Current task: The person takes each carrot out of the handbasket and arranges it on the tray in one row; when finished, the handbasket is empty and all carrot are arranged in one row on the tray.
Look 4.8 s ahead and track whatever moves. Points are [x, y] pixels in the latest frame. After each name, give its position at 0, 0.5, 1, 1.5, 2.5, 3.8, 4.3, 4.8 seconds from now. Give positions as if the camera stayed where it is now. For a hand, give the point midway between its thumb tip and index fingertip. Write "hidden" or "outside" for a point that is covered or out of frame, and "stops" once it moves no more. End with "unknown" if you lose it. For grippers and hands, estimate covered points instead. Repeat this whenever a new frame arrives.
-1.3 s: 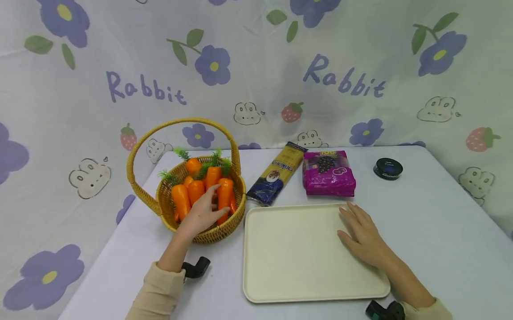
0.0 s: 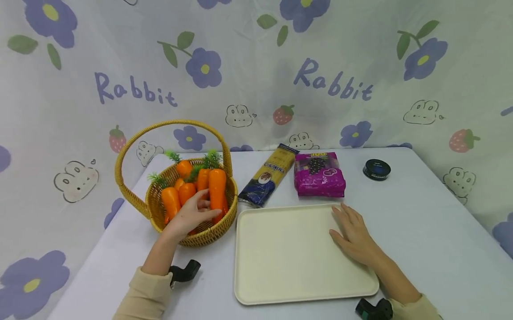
orange carrot with green leaves: [217, 193] [206, 190] [231, 203] [273, 227] [282, 239] [309, 243] stops
left hand: [209, 201] [200, 197] [229, 213] [268, 234] [276, 237] [298, 269] [272, 242] [218, 210]

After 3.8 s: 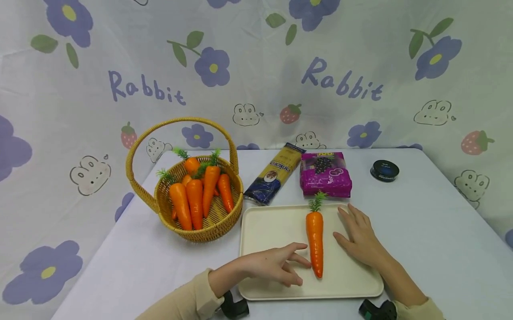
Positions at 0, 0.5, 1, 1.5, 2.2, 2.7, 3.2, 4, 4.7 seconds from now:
orange carrot with green leaves: [196, 203] [196, 203] [196, 203] [196, 203] [195, 200] [202, 204] [204, 202] [204, 189] [211, 188]
left hand: [301, 267] [276, 239] [224, 207] [190, 205] [192, 202] [199, 203] [196, 198] [198, 189] [203, 189]

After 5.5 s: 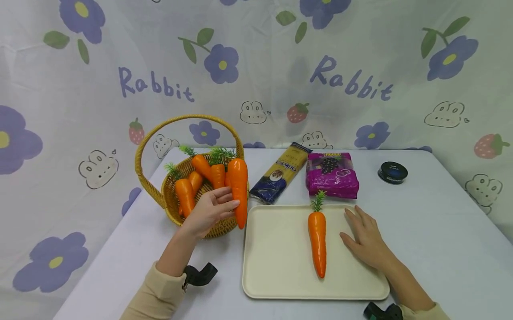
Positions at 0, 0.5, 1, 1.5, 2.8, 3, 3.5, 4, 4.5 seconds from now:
orange carrot with green leaves: [239, 191] [275, 218] [293, 234] [297, 240] [302, 242] stops
left hand: [231, 196] [271, 226] [289, 243] [291, 245] [291, 248] [289, 243] [259, 209] [225, 192] [212, 190]

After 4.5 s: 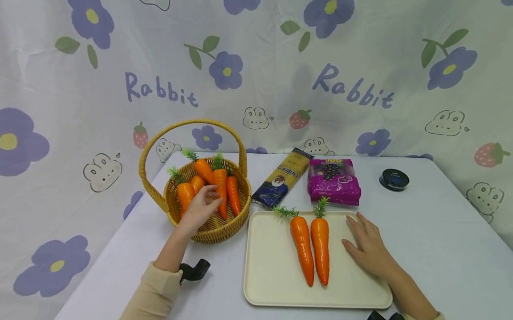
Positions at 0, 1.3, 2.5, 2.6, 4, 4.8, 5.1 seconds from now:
orange carrot with green leaves: [221, 191] [225, 194] [228, 190] [230, 189] [244, 204] [273, 235] [279, 244]
left hand: [214, 195] [216, 199] [222, 202] [223, 202] [239, 218] [269, 251] [274, 260]

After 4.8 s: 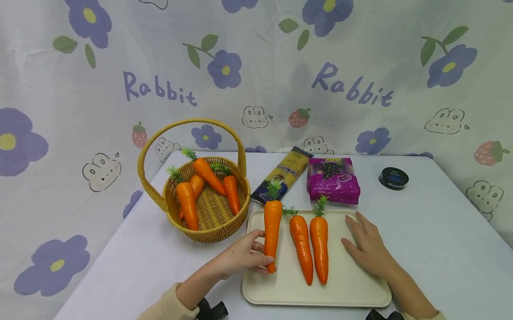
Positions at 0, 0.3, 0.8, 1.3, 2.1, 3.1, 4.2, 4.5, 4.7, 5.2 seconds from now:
orange carrot with green leaves: [320, 248] [320, 248] [320, 248] [320, 248] [334, 249] stops
orange carrot with green leaves: [301, 248] [301, 248] [301, 248] [301, 248] [317, 242] stops
orange carrot with green leaves: [272, 234] [278, 243] [283, 248] [288, 248] [299, 250] stops
left hand: [268, 250] [273, 259] [278, 261] [280, 255] [287, 241] [258, 217] [205, 194] [196, 191] stops

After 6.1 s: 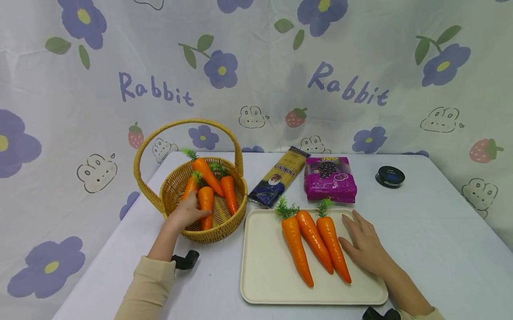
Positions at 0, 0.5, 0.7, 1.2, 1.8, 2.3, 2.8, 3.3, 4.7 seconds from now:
orange carrot with green leaves: [206, 207] [209, 201] [208, 198] [202, 192] [207, 197] [243, 223] [267, 243] [271, 249] [291, 248]
left hand: [197, 203] [200, 198] [200, 193] [194, 186] [201, 191] [239, 215] [262, 234] [266, 236] [278, 232]

